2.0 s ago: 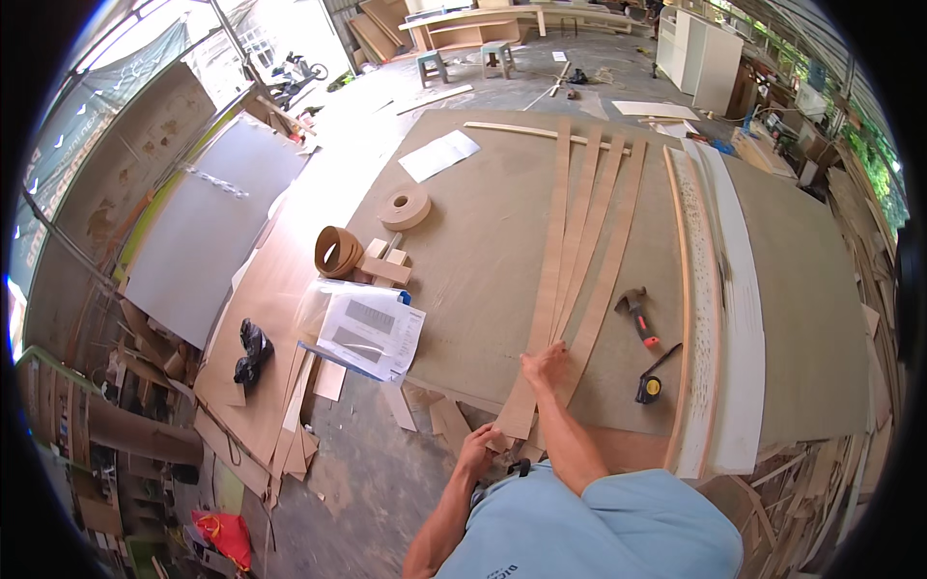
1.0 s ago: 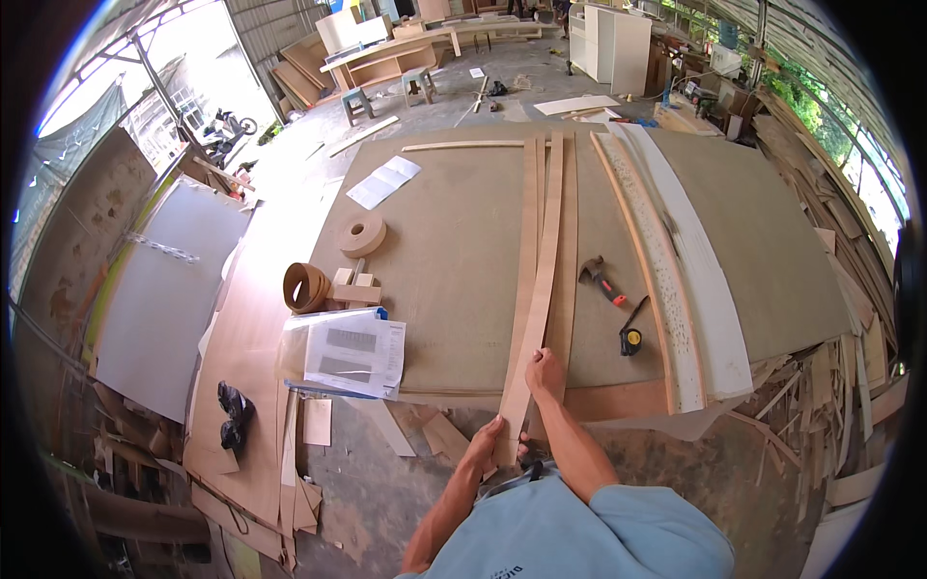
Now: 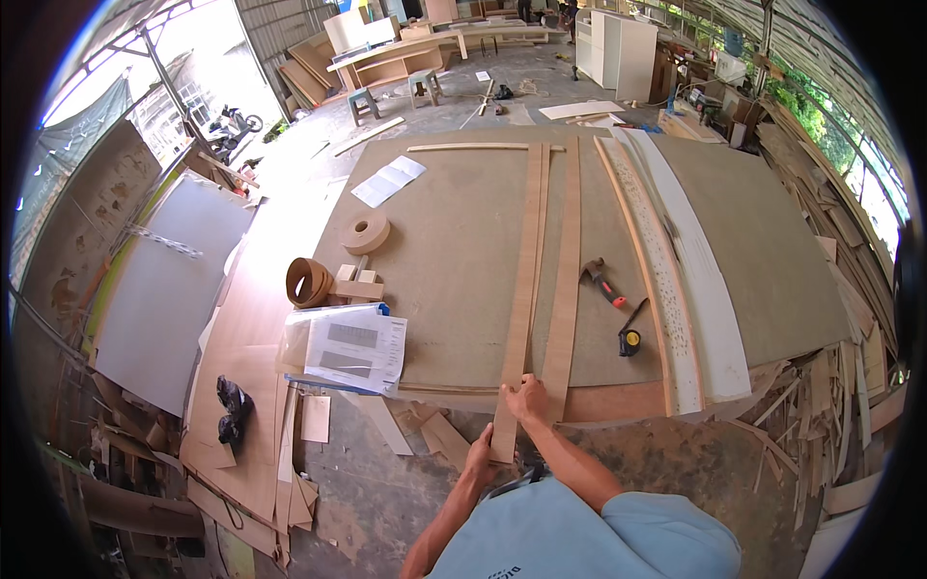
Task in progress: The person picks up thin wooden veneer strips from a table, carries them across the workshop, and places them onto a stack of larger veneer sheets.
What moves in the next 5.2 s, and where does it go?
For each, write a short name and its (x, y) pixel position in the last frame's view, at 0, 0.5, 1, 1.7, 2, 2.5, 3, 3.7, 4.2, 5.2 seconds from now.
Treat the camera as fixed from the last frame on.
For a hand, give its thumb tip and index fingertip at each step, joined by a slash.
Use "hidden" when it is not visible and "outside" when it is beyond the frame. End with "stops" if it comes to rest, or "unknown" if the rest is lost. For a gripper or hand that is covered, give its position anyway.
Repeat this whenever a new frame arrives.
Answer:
bundle of long wooden veneer strips: (524, 294) (524, 295) (529, 288) (519, 293) (528, 297) (528, 307) (527, 300) (512, 316) (511, 348) (381, 432)
left hand: (490, 425)/(507, 428) (495, 425)/(513, 429) (492, 423)/(516, 422) (477, 412)/(498, 414) (483, 415)/(503, 416) (484, 416)/(509, 415) (481, 416)/(505, 424) (456, 487)/(466, 480) (410, 503)/(426, 498) (317, 501)/(318, 497)
right hand: (507, 386)/(524, 381) (498, 395)/(526, 386) (505, 378)/(532, 371) (542, 383)/(572, 368) (536, 385)/(541, 382) (516, 400)/(515, 393) (517, 389)/(522, 395) (493, 352)/(499, 356) (488, 362)/(490, 370) (430, 389)/(414, 396)

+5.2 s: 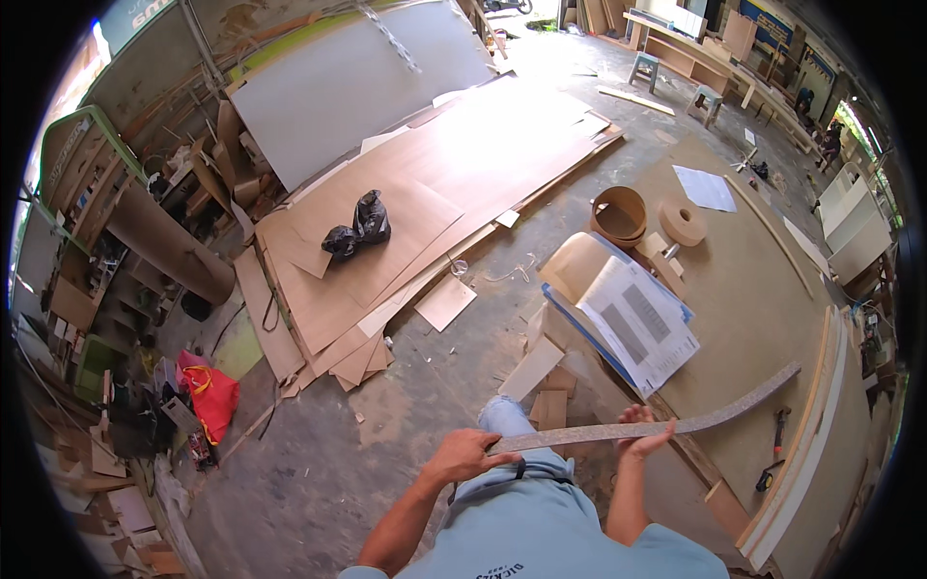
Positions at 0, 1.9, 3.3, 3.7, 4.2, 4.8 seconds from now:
bundle of long wooden veneer strips: (626, 430) (640, 131) (682, 92) (701, 78) (695, 65) (690, 53)
left hand: (516, 460)/(498, 443) (559, 108)/(544, 114) (641, 76)/(639, 81) (697, 75)/(700, 73) (697, 66)/(699, 64) (694, 55)/(696, 53)
right hand: (675, 418)/(647, 407) (704, 167)/(704, 164) (710, 97)/(711, 100) (710, 84)/(712, 87) (703, 69)/(703, 71) (702, 59)/(701, 60)

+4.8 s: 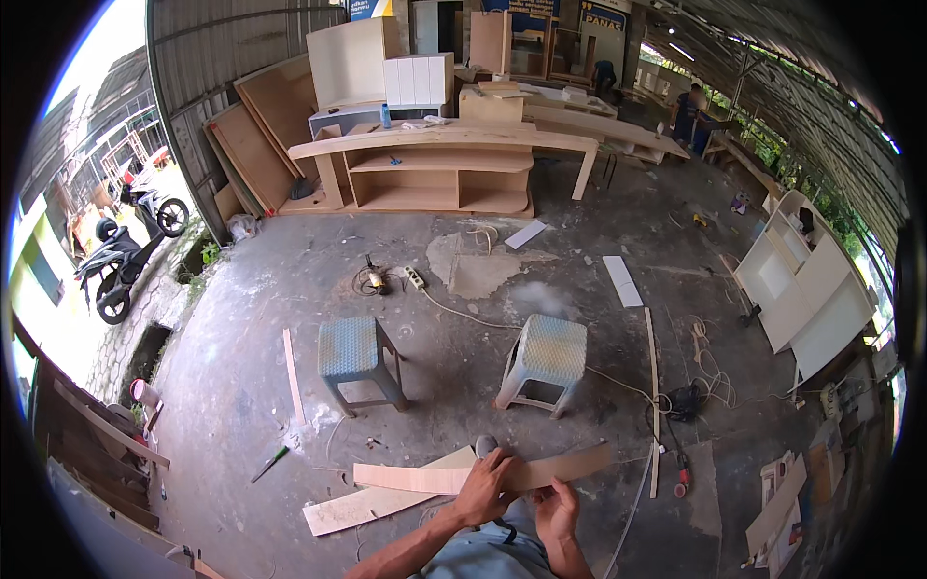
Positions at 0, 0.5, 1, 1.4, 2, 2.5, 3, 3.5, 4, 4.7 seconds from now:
bundle of long wooden veneer strips: (490, 478) (472, 307) (451, 217) (456, 168) (477, 131) (476, 121) (463, 141) stops
left hand: (519, 493)/(522, 462) (466, 303)/(473, 277) (440, 207)/(442, 194) (444, 162)/(450, 152) (454, 129)/(458, 121) (446, 126)/(448, 119) (439, 143)/(443, 136) (440, 141)/(443, 134) (440, 143)/(443, 134) (450, 145)/(449, 139)
right hand: (561, 478)/(553, 477) (576, 322)/(553, 321) (523, 234)/(516, 230) (519, 191)/(514, 193) (520, 147)/(516, 146) (504, 122)/(502, 125) (492, 144)/(490, 146) (495, 154)/(495, 157) (489, 151)/(489, 153) (499, 211)/(497, 213)

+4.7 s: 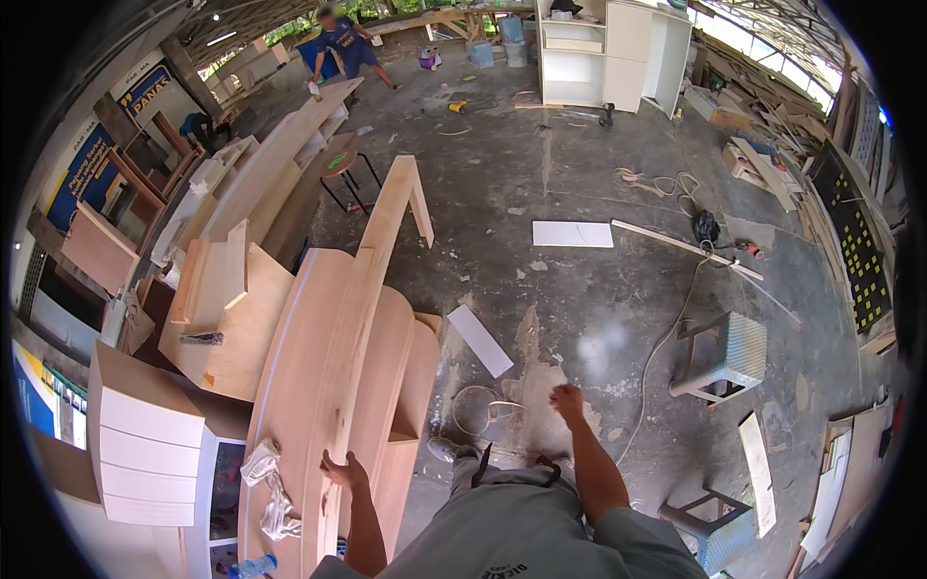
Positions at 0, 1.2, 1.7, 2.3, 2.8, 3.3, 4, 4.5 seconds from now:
left hand: (350, 454)/(328, 450) (514, 376)/(514, 384) (747, 322)/(744, 322) (726, 382)/(725, 380) (762, 383)/(757, 387) (837, 334)/(833, 334) (833, 380)/(829, 386) (855, 319)/(853, 320)
right hand: (555, 392)/(554, 396) (678, 500)/(673, 500) (687, 530)/(685, 528) (766, 514)/(761, 517) (824, 443)/(821, 444) (830, 419)/(827, 421) (864, 357)/(862, 357) (873, 372)/(872, 373)

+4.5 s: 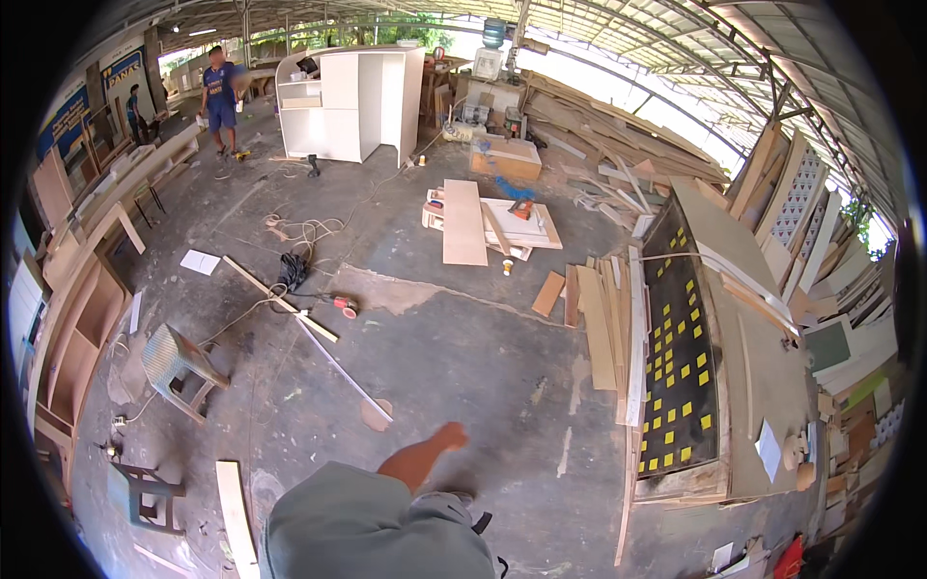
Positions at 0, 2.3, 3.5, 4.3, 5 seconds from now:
right hand: (546, 555)/(543, 556) outside (755, 563)/(753, 564) (787, 462)/(787, 463) (791, 382)/(791, 384)

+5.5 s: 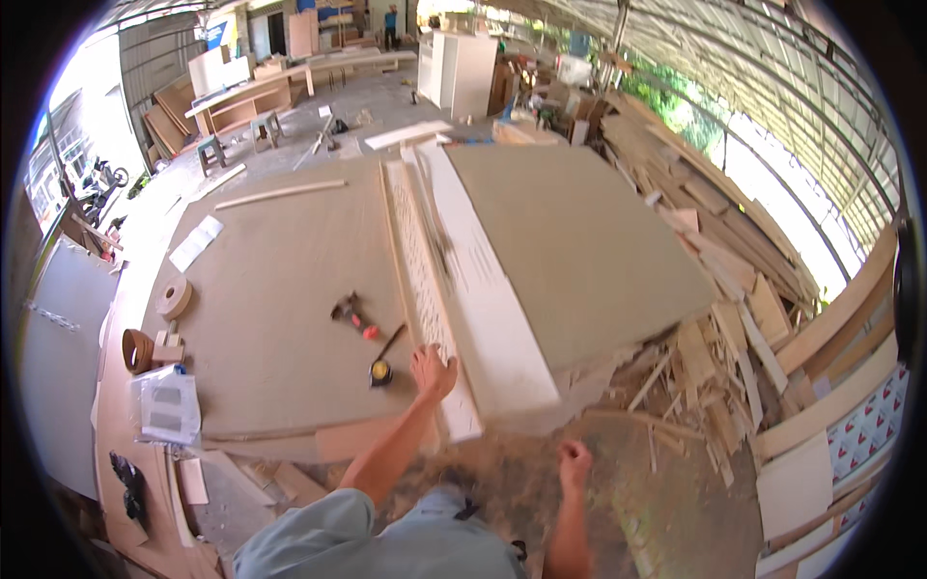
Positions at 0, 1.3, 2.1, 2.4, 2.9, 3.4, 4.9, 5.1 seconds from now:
single narrow veneer strip: (426, 191) (426, 191) (437, 190) (438, 188) (438, 184) (437, 187) outside hidden
right hand: (565, 448)/(567, 444) (456, 252)/(451, 243) (452, 242)/(460, 241) (459, 242)/(464, 241) (455, 241)/(461, 242) (457, 232)/(463, 236) (369, 523)/(363, 518) (371, 520)/(370, 516)

